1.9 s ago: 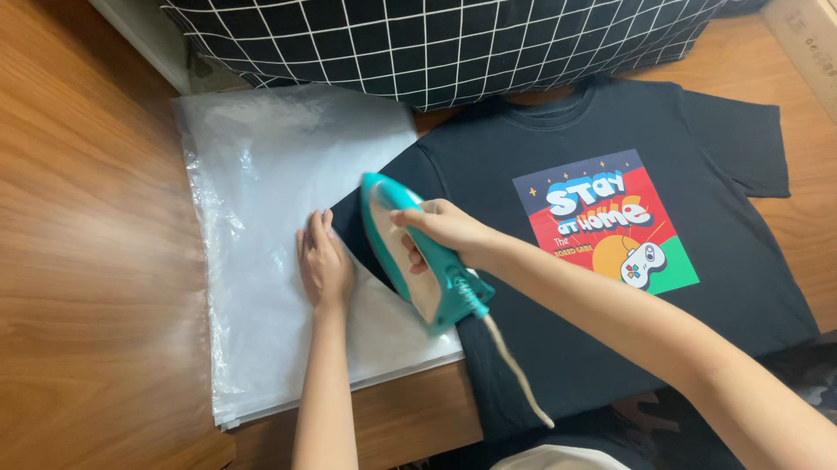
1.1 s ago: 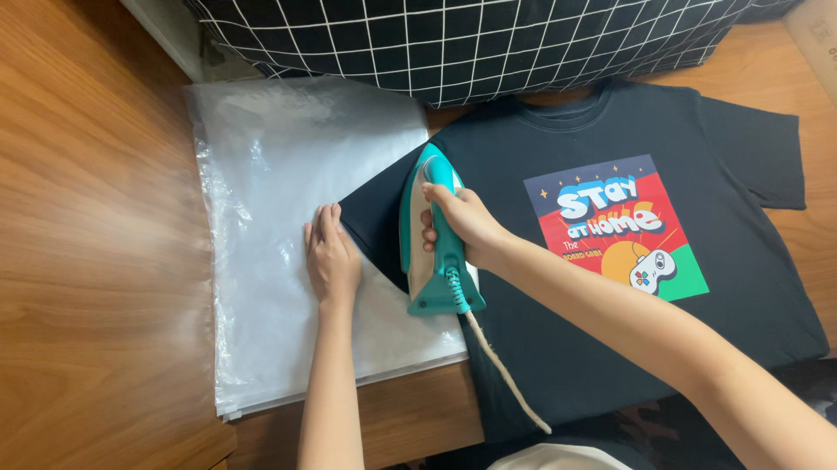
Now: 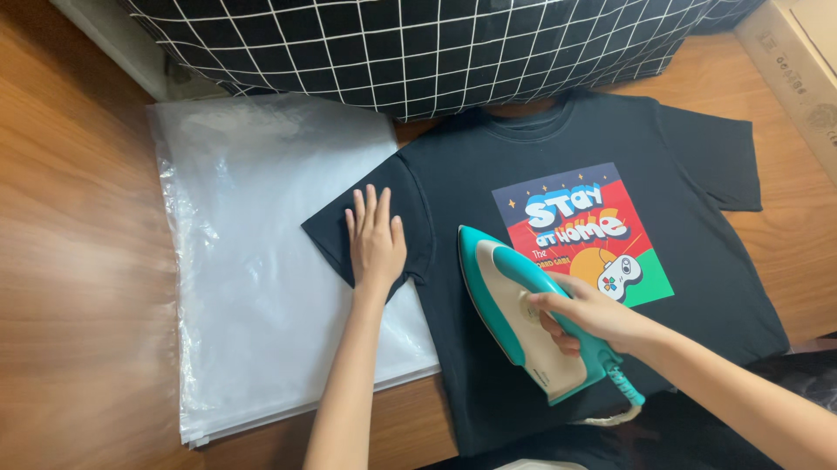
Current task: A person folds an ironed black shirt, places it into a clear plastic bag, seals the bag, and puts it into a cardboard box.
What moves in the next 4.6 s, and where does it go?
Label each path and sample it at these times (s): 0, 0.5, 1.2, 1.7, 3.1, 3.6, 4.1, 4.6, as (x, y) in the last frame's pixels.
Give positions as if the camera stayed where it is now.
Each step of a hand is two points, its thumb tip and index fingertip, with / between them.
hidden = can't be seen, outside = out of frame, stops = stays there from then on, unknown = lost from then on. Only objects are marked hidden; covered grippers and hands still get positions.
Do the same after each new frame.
teal and white iron: (536, 313) (486, 206) (496, 195) (554, 350) (583, 395) (580, 390) (671, 395) (749, 378)
left hand: (395, 220)/(388, 190) (402, 221)/(394, 194) (402, 220)/(393, 194) (403, 223)/(394, 195) (439, 296)/(420, 248) (439, 296)/(416, 249) (437, 296)/(417, 249) (492, 310)/(473, 275)
right hand: (527, 301)/(524, 305) (473, 179)/(474, 184) (488, 160)/(488, 168) (563, 368)/(563, 370) (598, 426)/(598, 421) (601, 414)/(607, 411) (683, 416)/(683, 416) (764, 356)/(762, 373)

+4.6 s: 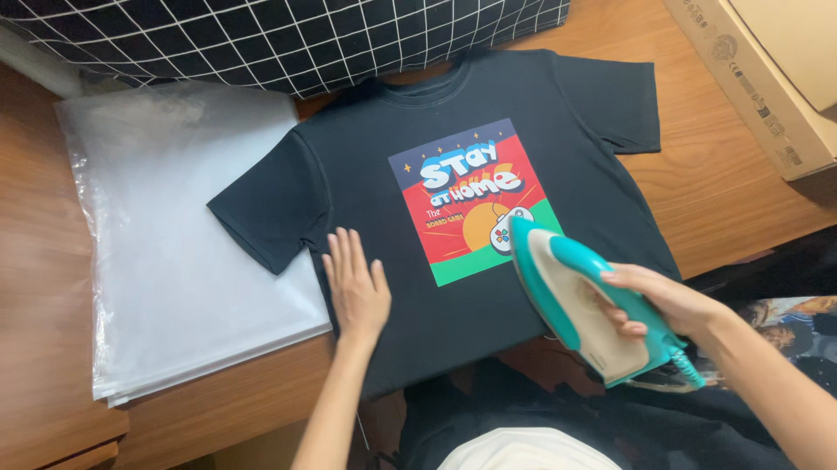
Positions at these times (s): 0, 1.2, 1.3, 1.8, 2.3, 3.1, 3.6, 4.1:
teal and white iron: (591, 303) (622, 262) (609, 230) (649, 251) (601, 215) (620, 251) (489, 292) (391, 266)
left hand: (375, 263)/(352, 231) (425, 248)/(406, 217) (424, 242)/(407, 211) (424, 242)/(405, 211) (428, 243)/(407, 212) (426, 244)/(410, 212) (328, 240)/(311, 214) (308, 267)/(311, 247)
right hand: (601, 279)/(606, 297) (629, 232)/(625, 253) (615, 193)/(604, 209) (662, 214)/(648, 230) (605, 176)/(592, 195) (633, 211)/(620, 227) (478, 271)/(476, 280) (363, 239)/(373, 250)

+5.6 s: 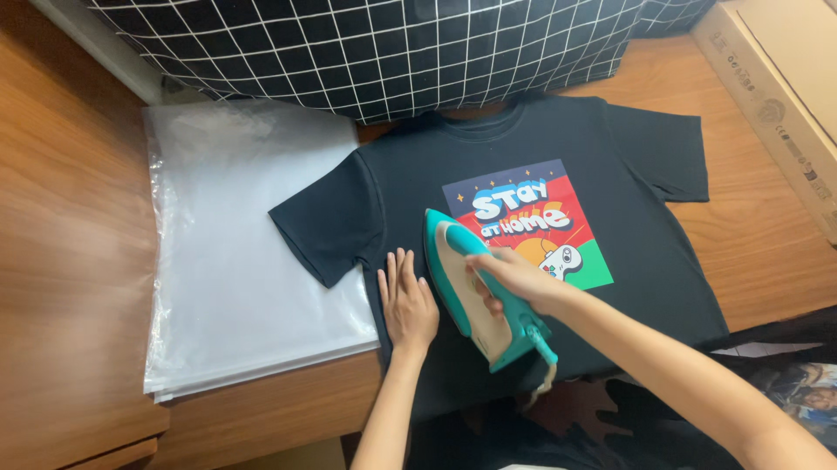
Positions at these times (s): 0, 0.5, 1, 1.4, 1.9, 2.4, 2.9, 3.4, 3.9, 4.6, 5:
teal and white iron: (480, 290) (426, 195) (490, 279) (620, 313) (709, 304) (813, 215) outside outside outside stops
left hand: (420, 281)/(410, 252) (427, 282)/(404, 250) (437, 278)/(410, 244) (440, 277)/(417, 247) (455, 271)/(425, 243) (457, 271)/(433, 241) (454, 275)/(430, 244) (454, 278)/(434, 249) (474, 295)/(456, 266) (402, 303)/(370, 298) (392, 291)/(378, 296)
right hand: (465, 261)/(468, 274) (411, 149)/(414, 163) (475, 248)/(478, 260) (621, 281)/(615, 294) (712, 282)/(732, 303) outside outside outside (625, 279)/(617, 254) (673, 242)/(693, 228) (691, 234)/(691, 247)

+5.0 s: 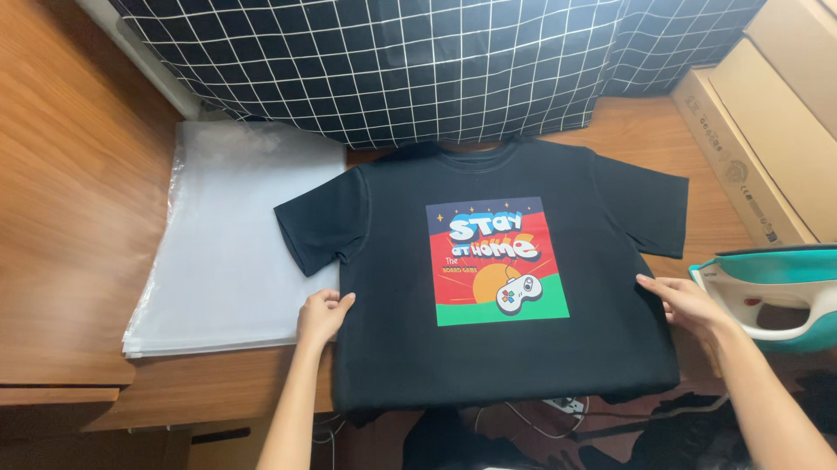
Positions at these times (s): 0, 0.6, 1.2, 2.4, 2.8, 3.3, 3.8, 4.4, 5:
teal and white iron: (772, 298) (772, 298) (772, 298) (772, 298) (772, 298) (778, 271) (466, 263) (398, 242) (402, 305)
black printed T-shirt: (498, 272) (505, 271) (496, 250) (495, 240) stops
left hand: (352, 296)/(341, 301) (343, 268)/(338, 282) (346, 228)/(342, 216) (425, 258)/(411, 230) (440, 303)/(426, 273) (365, 282)/(359, 259) (332, 220)/(349, 219) (346, 228)/(349, 216) (346, 232)/(349, 220)
right hand: (638, 277)/(640, 290) (661, 255)/(649, 257) (626, 216)/(633, 215) (646, 206)/(659, 180) (788, 322)/outside (807, 286)/(802, 306) (483, 273)/(498, 270) (409, 246)/(417, 242) (430, 329)/(431, 316)

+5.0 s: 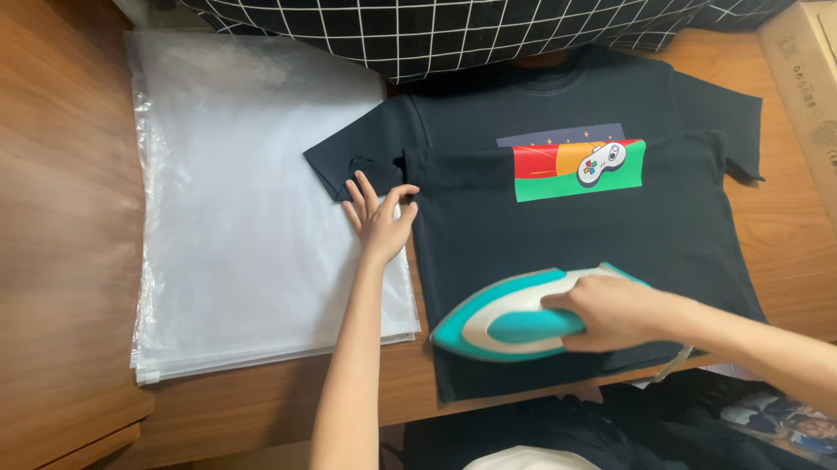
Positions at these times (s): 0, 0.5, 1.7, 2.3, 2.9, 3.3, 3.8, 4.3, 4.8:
teal and white iron: (536, 315) (529, 241) (550, 259) (568, 235) (588, 300) (592, 255) (609, 245) (624, 287) (650, 228)
left hand: (414, 204)/(413, 187) (416, 204)/(413, 186) (411, 204)/(414, 189) (409, 208)/(413, 191) (409, 208)/(411, 190) (408, 210)/(412, 193) (407, 210)/(412, 193) (414, 207)/(419, 197) (496, 213)/(491, 184)
right hand: (569, 341)/(554, 318) (533, 240)/(550, 235) (549, 268)/(569, 260) (580, 242)/(574, 230) (609, 323)/(596, 304) (624, 264)/(610, 250) (622, 255)/(619, 243) (666, 297)/(648, 283) (664, 233)/(665, 225)

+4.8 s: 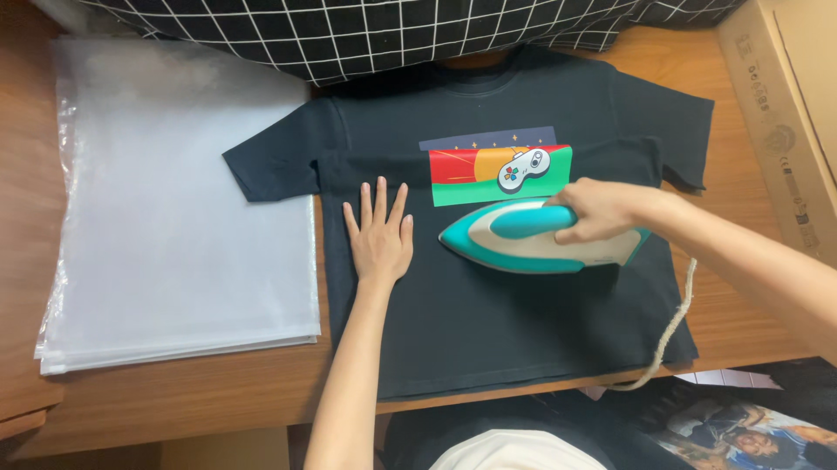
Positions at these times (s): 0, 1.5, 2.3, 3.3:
teal and white iron: (543, 235) (599, 308) (615, 274) (642, 287)
left hand: (408, 216)/(405, 186) (436, 211)/(423, 176) (452, 219)/(459, 192) (472, 220)/(464, 188)
right hand: (560, 241)/(568, 232) (630, 338)/(612, 319) (653, 300)/(639, 284) (686, 314)/(665, 296)

